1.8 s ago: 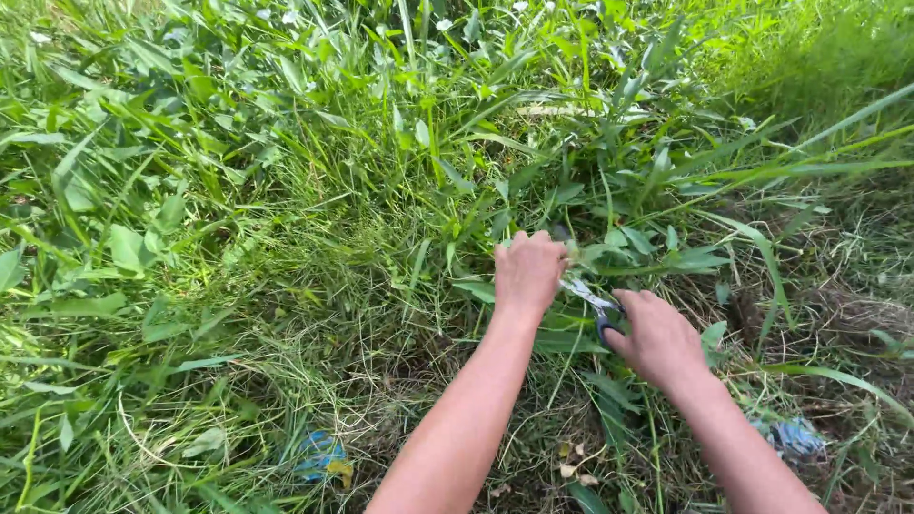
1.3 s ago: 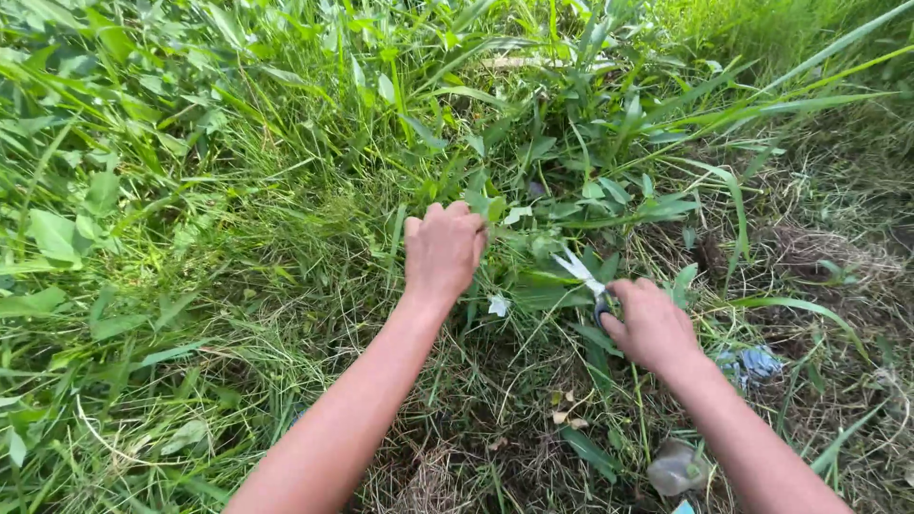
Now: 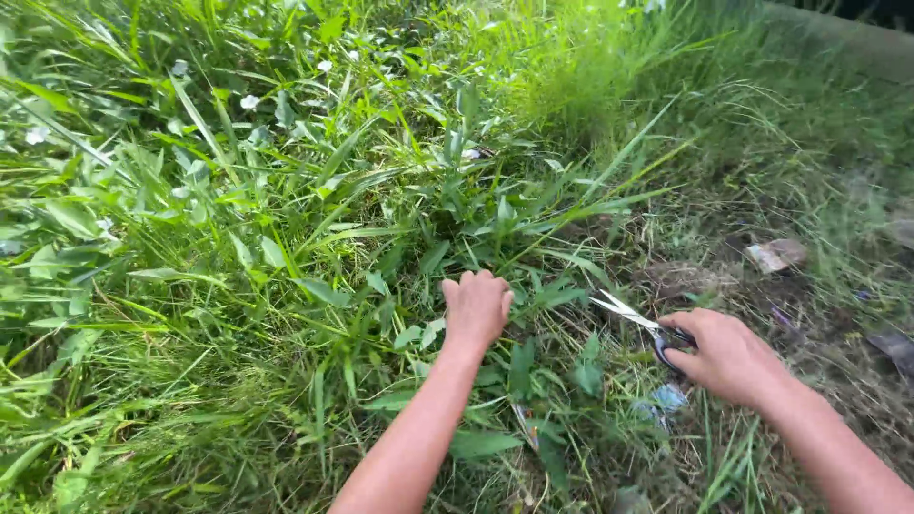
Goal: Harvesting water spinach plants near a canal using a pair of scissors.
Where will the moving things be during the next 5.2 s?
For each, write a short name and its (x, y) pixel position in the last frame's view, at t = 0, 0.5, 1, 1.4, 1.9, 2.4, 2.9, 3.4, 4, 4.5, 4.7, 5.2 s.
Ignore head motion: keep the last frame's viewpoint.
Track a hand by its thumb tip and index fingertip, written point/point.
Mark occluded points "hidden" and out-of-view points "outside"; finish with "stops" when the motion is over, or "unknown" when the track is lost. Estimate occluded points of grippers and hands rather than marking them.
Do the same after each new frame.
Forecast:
scissors with dark handles: (651, 327) (611, 234) (534, 224) (463, 243) (435, 259) (433, 282) (394, 293) (397, 286) (473, 268) (377, 306) (381, 308) (420, 279)
long grass stalk: (607, 178) (607, 178) (480, 99) (412, 130) (281, 227) (204, 319) stops
left hand: (507, 290)/(500, 293) (513, 220)/(498, 198) (472, 191)/(465, 195) (432, 214)/(425, 217) (303, 280)/(298, 289) (339, 300)/(326, 288) (360, 288)/(364, 289) (351, 269)/(344, 265) (408, 322)/(400, 327) (339, 341)/(337, 347) (325, 344)/(323, 347) (350, 340)/(342, 334)
right hand: (672, 353)/(666, 322) (632, 250)/(618, 226) (556, 240)/(542, 220) (483, 257)/(476, 242) (456, 273)/(447, 253) (450, 295)/(444, 279) (412, 308)/(407, 292) (418, 297)/(411, 285) (493, 282)/(483, 261) (397, 307)/(382, 305) (393, 308)/(385, 309) (438, 290)/(428, 271)

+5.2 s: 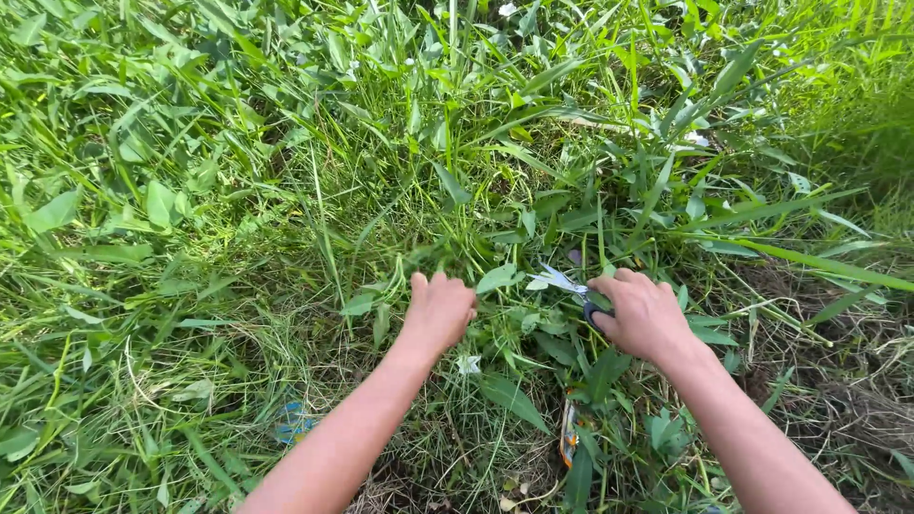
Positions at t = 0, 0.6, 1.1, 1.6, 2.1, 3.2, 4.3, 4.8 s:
scissors with dark handles: (581, 291) (533, 318) (514, 326) (508, 334) (542, 336) (479, 340) (600, 306) (555, 345)
left hand: (468, 313)/(463, 302) (433, 319)/(439, 327) (419, 311)/(427, 321) (413, 309)/(428, 313) (492, 318)/(495, 303) (426, 330)/(426, 334) (501, 317)/(472, 301) (440, 339)/(439, 346)
right hand: (597, 317)/(597, 288) (554, 337)/(542, 309) (537, 342)/(525, 320) (534, 343)/(525, 330) (562, 359)/(561, 336) (503, 348)/(493, 336) (614, 332)/(613, 302) (575, 372)/(568, 341)

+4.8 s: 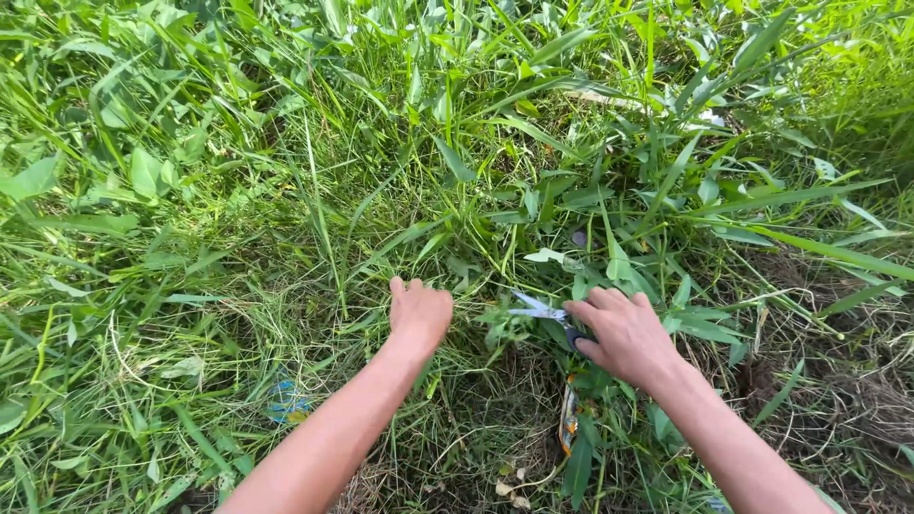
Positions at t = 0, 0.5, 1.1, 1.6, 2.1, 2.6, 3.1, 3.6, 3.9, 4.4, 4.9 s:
scissors with dark handles: (558, 316) (466, 322) (507, 278) (522, 271) (482, 290) (643, 272) (553, 235) (490, 272) (503, 261) (494, 264) (420, 245)
water spinach sprig with a broad leaf: (467, 197) (467, 197) (467, 197) (467, 197) (467, 197) (467, 197) (419, 123) (387, 134) (369, 139) (354, 139) (347, 149)
short bare water spinach stem: hidden hidden hidden hidden hidden hidden (444, 250) (418, 263) (414, 262) (416, 260) (375, 252)
thin curved water spinach stem: hidden hidden hidden hidden hidden hidden (526, 272) (530, 292) (533, 304) (538, 326) (534, 310)
left hand: (439, 311)/(438, 318) (411, 300)/(421, 306) (401, 287)/(412, 294) (356, 268)/(359, 270) (340, 274)/(343, 263) (501, 234)/(503, 232) (408, 245)/(403, 243) (390, 256)/(387, 259) (393, 260)/(391, 264) (399, 266)/(399, 269) (359, 269)/(368, 269)
right hand: (579, 342)/(572, 311) (495, 335)/(487, 322) (536, 293)/(524, 280) (545, 300)/(540, 261) (510, 301)/(497, 285) (661, 298)/(664, 264) (570, 266)/(565, 231) (511, 296)/(502, 269) (530, 276)/(520, 259) (529, 274)/(517, 262) (451, 252)/(432, 233)

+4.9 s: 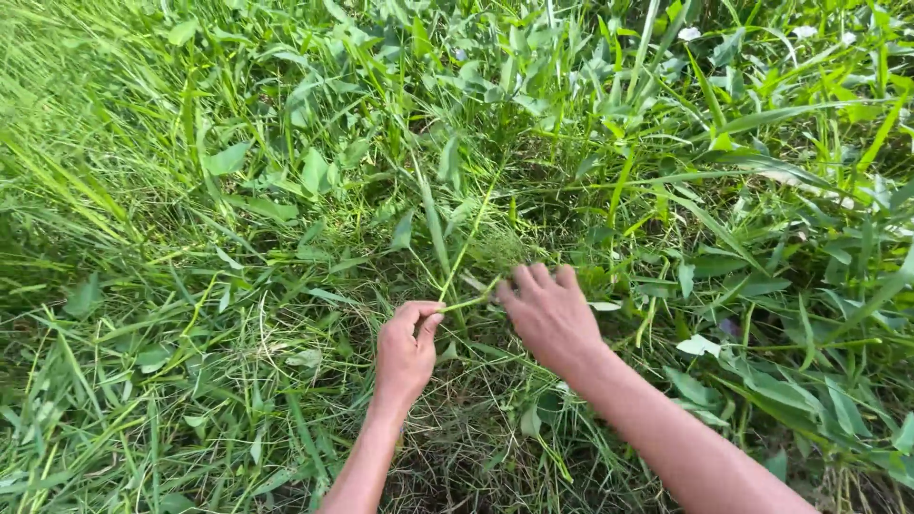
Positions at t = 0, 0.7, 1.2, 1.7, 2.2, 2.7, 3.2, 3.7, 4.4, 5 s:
scissors with dark handles: (497, 297) (609, 309) (593, 361) (565, 343) (649, 319) (714, 476) (738, 385) (765, 392) (695, 324) (845, 456)
water spinach sprig with a broad leaf: (488, 193) (539, 170) stops
short bare water spinach stem: (468, 301) (435, 308) (485, 318) (476, 329) (401, 324) (327, 320) stops
thin curved water spinach stem: (618, 394) (614, 368) (568, 377) (605, 380) (645, 383) (622, 396) (553, 313) (534, 317) (509, 258) (538, 291)
left hand: (434, 312)/(442, 314) (366, 321)/(371, 320) (476, 320)/(487, 307) (469, 325)/(461, 328) (393, 296)/(391, 272) (589, 351)/(587, 330) (503, 287)/(493, 282) (588, 340)/(597, 359) (557, 293)/(560, 294) (666, 370)/(652, 346)
right hand: (530, 310)/(512, 288) (632, 344)/(624, 302) (617, 395)/(614, 357) (596, 362)/(588, 341) (664, 359)/(666, 322) (754, 503)/(729, 469) (743, 417)/(753, 384) (774, 431)/(791, 395) (724, 344)/(713, 328) (866, 498)/(870, 460)

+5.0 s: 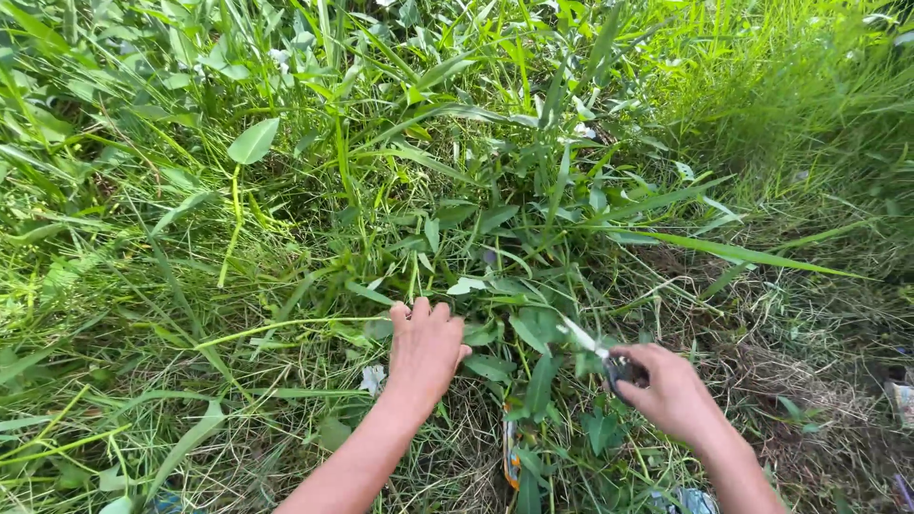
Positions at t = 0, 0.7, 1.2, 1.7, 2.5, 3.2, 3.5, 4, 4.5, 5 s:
scissors with dark handles: (603, 354) (427, 318) (431, 309) (500, 389) (513, 367) (495, 332) (507, 416) (473, 367) (369, 320) (516, 369)
long leafy water spinach vine: hidden hidden hidden (457, 353) (432, 357) (424, 380) (438, 366) (431, 320) (279, 344) (271, 349)
left hand: (469, 345)/(453, 329) (293, 293)/(297, 293) (240, 315)/(200, 287) (427, 360)/(432, 321) (361, 299)/(357, 304) (348, 293)/(344, 296) (365, 274)/(360, 273) (305, 241)/(298, 247) (103, 377)/(25, 330) (376, 357)/(370, 334)
right hand: (621, 379)/(616, 350) (445, 347)/(439, 310) (448, 341)/(445, 307) (518, 416)/(517, 388) (531, 388)/(519, 356) (519, 345)/(507, 332) (534, 427)/(518, 404) (493, 384)/(488, 371) (387, 340)/(377, 310) (533, 387)/(527, 365)

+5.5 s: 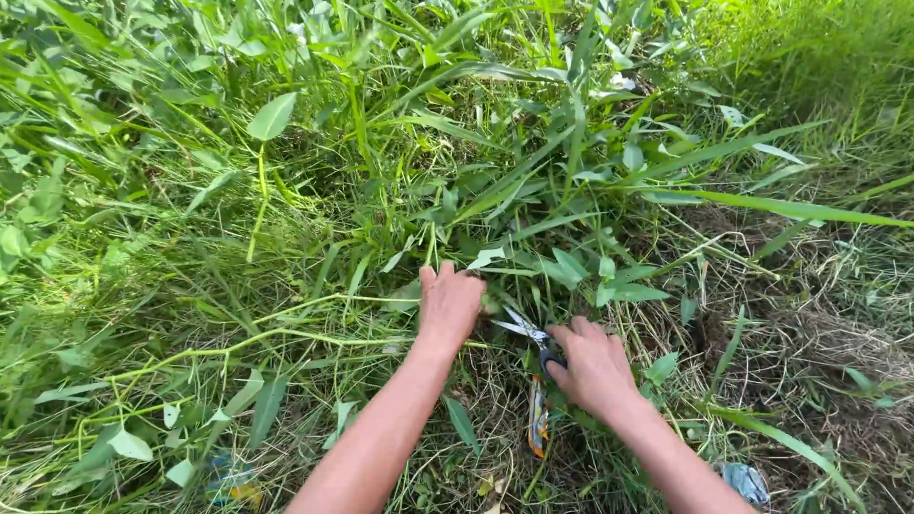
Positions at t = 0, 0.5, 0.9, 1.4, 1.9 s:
scissors with dark handles: (538, 337) (470, 323) (495, 322) (475, 328) (556, 334)
left hand: (484, 307)/(476, 286) (443, 290)/(440, 298) (428, 307)/(429, 314) (436, 303)/(436, 309) (443, 315)/(440, 276)
right hand: (550, 367)/(551, 333) (488, 343)/(485, 327) (514, 346)/(513, 318) (497, 349)/(488, 330) (575, 357)/(572, 351)

